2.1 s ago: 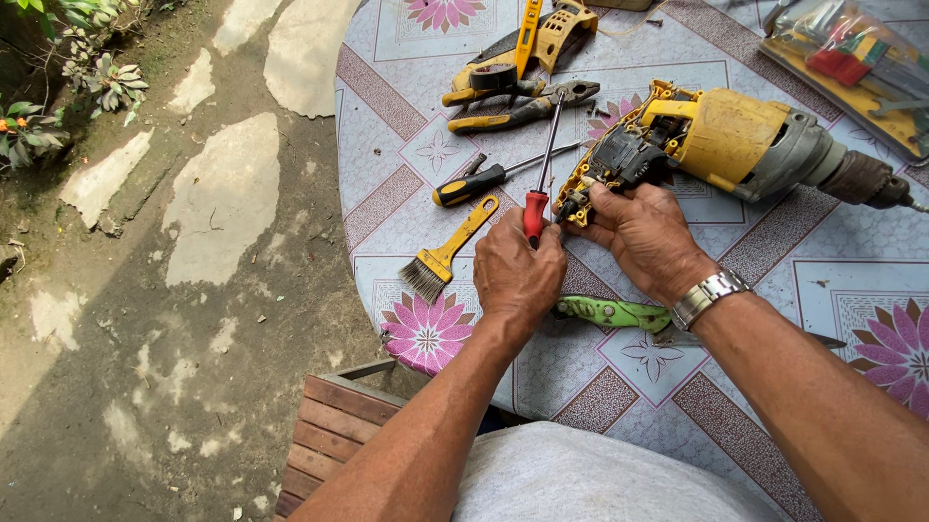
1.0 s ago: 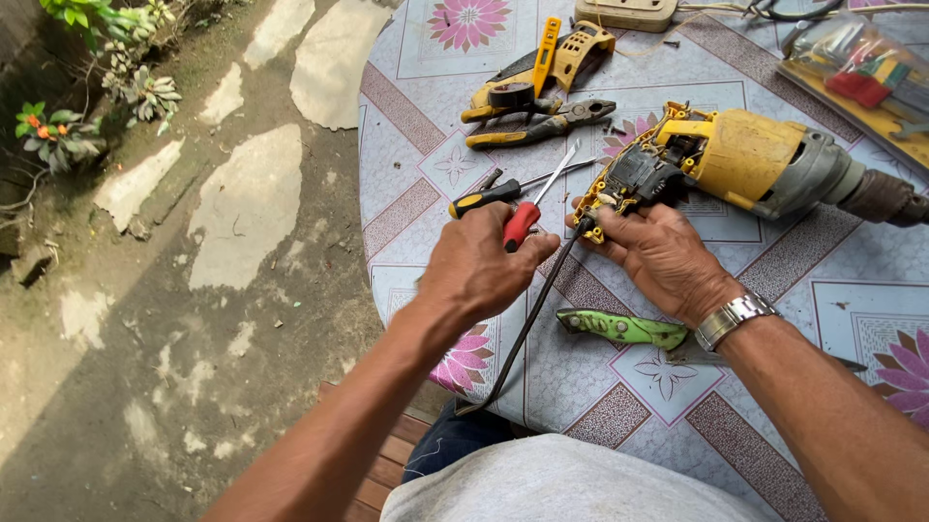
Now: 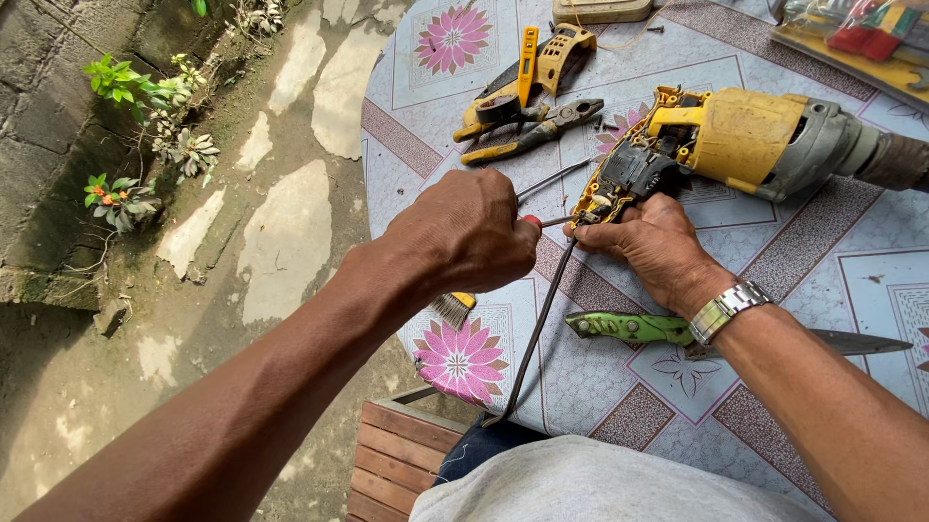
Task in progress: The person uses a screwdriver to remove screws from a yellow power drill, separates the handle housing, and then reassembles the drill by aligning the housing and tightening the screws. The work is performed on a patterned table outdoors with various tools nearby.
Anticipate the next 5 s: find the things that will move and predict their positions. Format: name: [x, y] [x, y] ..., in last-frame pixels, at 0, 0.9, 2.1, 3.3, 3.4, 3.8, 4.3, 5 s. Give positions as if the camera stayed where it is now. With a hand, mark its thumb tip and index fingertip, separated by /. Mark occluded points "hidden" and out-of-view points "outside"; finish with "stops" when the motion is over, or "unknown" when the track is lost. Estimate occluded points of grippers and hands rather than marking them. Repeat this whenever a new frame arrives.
red-handled screwdriver: [531, 225] [537, 182] [585, 190] [539, 190] [541, 189] [558, 192] [561, 196] [568, 200]
left hand: [529, 226]/[484, 251] [515, 171]/[511, 176] [534, 169]/[522, 169] [535, 195]/[516, 196] [540, 192]/[518, 195] [538, 190]/[506, 197] [543, 192]/[512, 181] [543, 186]/[517, 182]
right hand: [582, 234]/[591, 211] [579, 236]/[590, 205] [574, 245]/[581, 235] [584, 233]/[585, 206] [584, 235]/[583, 204] [583, 236]/[584, 209] stops

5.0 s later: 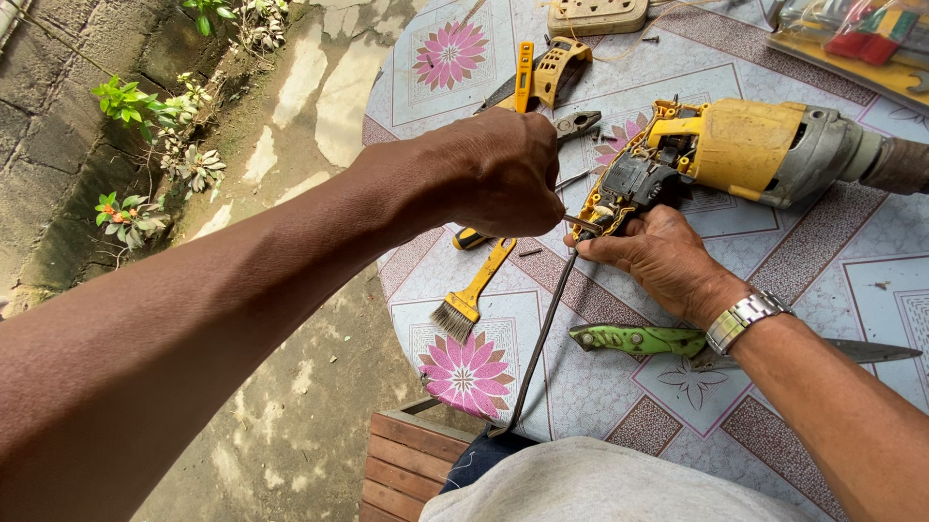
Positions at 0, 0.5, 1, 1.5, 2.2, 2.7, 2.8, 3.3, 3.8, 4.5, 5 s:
red-handled screwdriver: [565, 218] [574, 202] [584, 186] [595, 169] [549, 248] [547, 265] stops
yellow and black drill handle cover: [541, 78] [541, 78] [541, 78] [541, 78] [541, 78] [541, 78] [541, 78] [541, 78] [510, 111] [450, 140] [427, 147]
black tape roll: hidden hidden [493, 126] [493, 126] [493, 126] [491, 132] [495, 133] [542, 177] stops
yellow voltage tester pen: [523, 75] [523, 75] [523, 75] [523, 75] [523, 75] [523, 75] [523, 75] [523, 75] [523, 75] [462, 117] [461, 125]
left hand: [540, 203]/[514, 197] [567, 197]/[568, 192] [572, 212]/[579, 204] [555, 178]/[528, 184] [553, 265]/[533, 253] [487, 155]/[475, 111] [492, 157]/[488, 124] [486, 178]/[509, 154] [481, 167]/[472, 151] [447, 176]/[435, 170] [413, 191]/[409, 171]
right hand: [585, 247]/[589, 221] [584, 251]/[591, 229] [583, 257]/[586, 246] [585, 250]/[585, 224] [585, 245]/[589, 218] [588, 249]/[595, 215] [588, 248]/[596, 216] [588, 253]/[595, 222] [592, 257]/[598, 223] [595, 234]/[585, 229] [606, 225]/[590, 222]

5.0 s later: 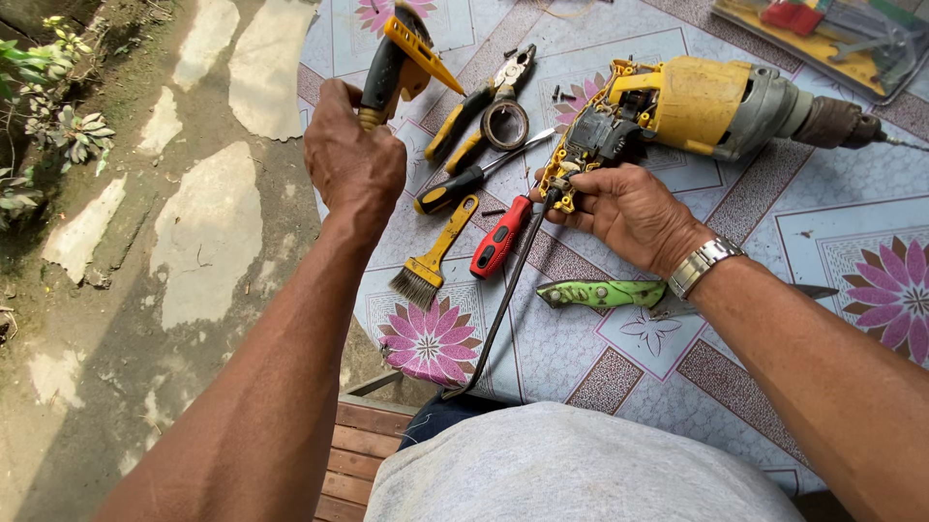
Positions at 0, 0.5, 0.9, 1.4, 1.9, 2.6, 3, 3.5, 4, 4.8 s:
yellow and black drill handle cover: [388, 70] [367, 117] [398, 167] [456, 166] [496, 109] [538, 72] [519, 78] [458, 93] [436, 109] [462, 118]
yellow voltage tester pen: [422, 55] [411, 90] [429, 109] [439, 117] stops
left hand: [363, 132]/[359, 107] [361, 188]/[348, 169] [398, 196]/[390, 206] [430, 220]/[445, 224] [470, 129]/[546, 146] [491, 110]/[581, 124] [482, 112]/[546, 131] [478, 162]/[486, 162] [455, 174]/[457, 183] [462, 150]/[481, 189]
right hand: [573, 174]/[556, 172] [572, 174]/[564, 170] [571, 173]/[557, 172] [588, 167]/[564, 167] [592, 168]/[561, 166] [587, 168]/[566, 172] [587, 174]/[571, 176] [597, 185]/[585, 184] [598, 188]/[581, 184] [608, 119]/[597, 126]

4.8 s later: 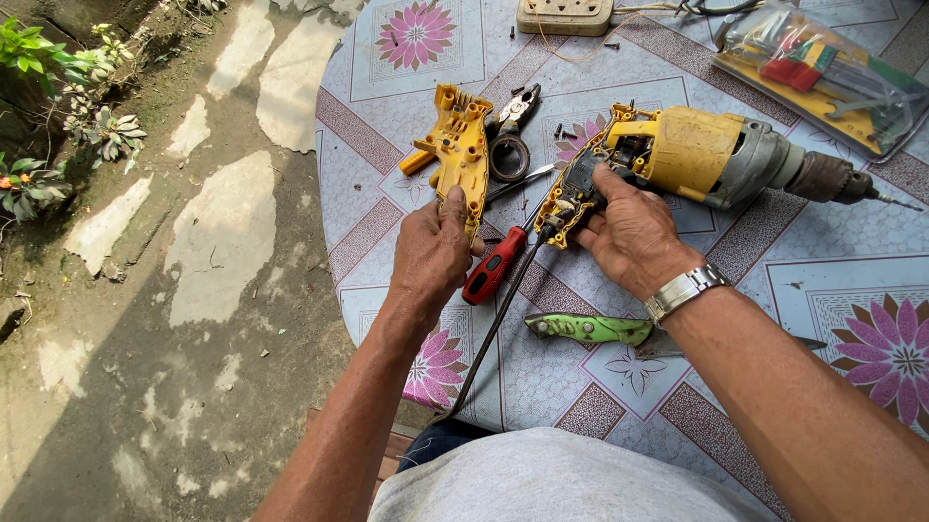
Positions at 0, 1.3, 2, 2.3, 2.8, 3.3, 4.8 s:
yellow and black drill handle cover: [460, 157] [492, 145] [512, 151] [502, 149] [515, 126] [519, 116] [523, 104]
left hand: [458, 185]/[475, 223] [476, 212]/[481, 206] [494, 211]/[505, 205] [480, 194]/[493, 219] [471, 168]/[494, 154] [465, 160]/[499, 146] [507, 149]/[504, 98]
right hand: [600, 165]/[590, 171] [600, 168]/[590, 176] [593, 175]/[590, 181] [591, 179]/[588, 185] [592, 177]/[585, 180] [591, 180]/[577, 186] [616, 162]/[587, 172]

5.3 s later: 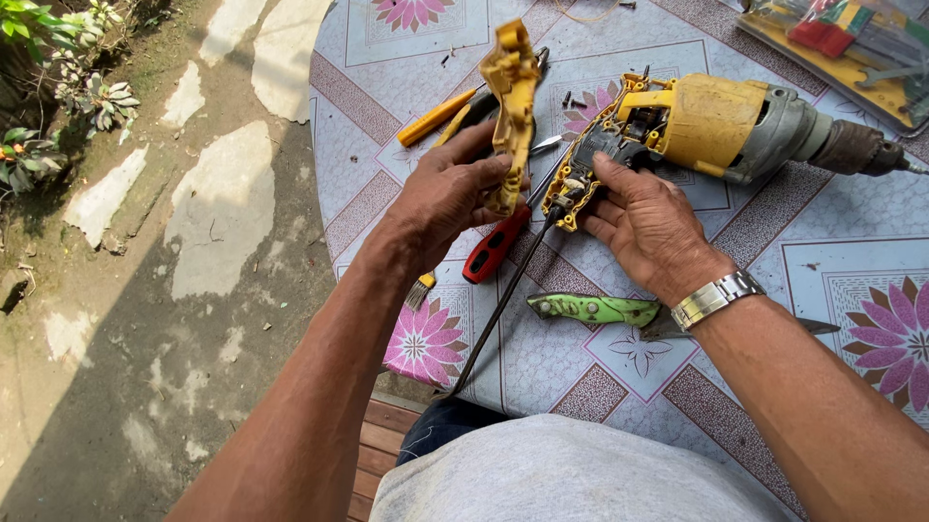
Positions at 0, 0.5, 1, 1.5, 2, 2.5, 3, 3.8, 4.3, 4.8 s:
yellow and black drill handle cover: [511, 113] [542, 145] stops
left hand: [505, 162]/[504, 122] [484, 184]/[477, 162] [545, 237]/[527, 237] [537, 242]/[530, 241] [540, 235]/[531, 244] [544, 231]/[529, 238] [543, 234]/[526, 239] [546, 232]/[532, 241] stops
right hand: [601, 159]/[591, 159] [592, 150]/[591, 157] [593, 149]/[589, 152] [589, 150]/[586, 155] [589, 150]/[587, 156] [594, 149]/[592, 152] [624, 130]/[593, 146] [595, 146]/[594, 147] stops

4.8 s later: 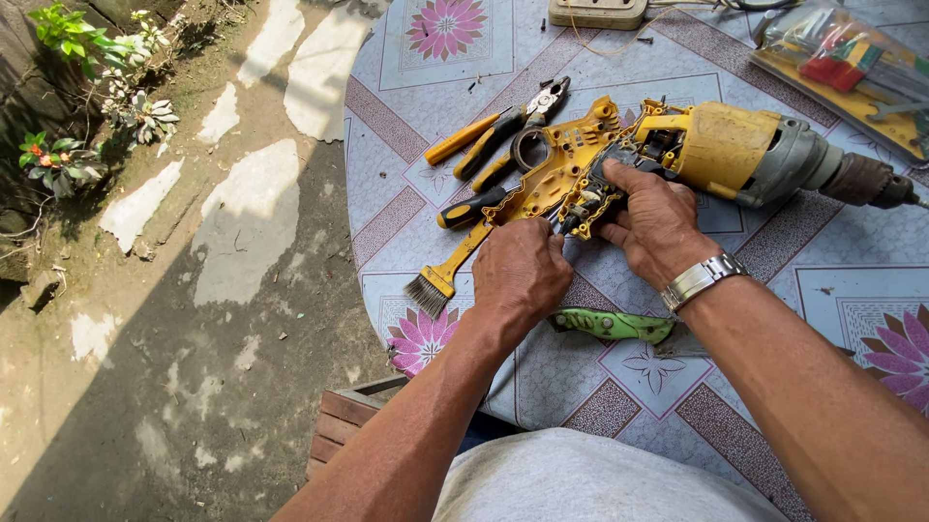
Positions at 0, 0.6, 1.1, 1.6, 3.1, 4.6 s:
yellow and black drill handle cover: [562, 165] [562, 165] [564, 152] [561, 149] [613, 105] [629, 138]
left hand: [561, 238]/[550, 252] [552, 217]/[547, 237] [523, 180]/[497, 168] [511, 176]/[498, 175] [599, 126]/[558, 162] [636, 167]/[572, 161]
right hand: [610, 163]/[609, 168] [610, 162]/[608, 168] [625, 153]/[613, 166] [622, 159]/[608, 173] [676, 157]/[610, 177] [680, 171]/[610, 172]

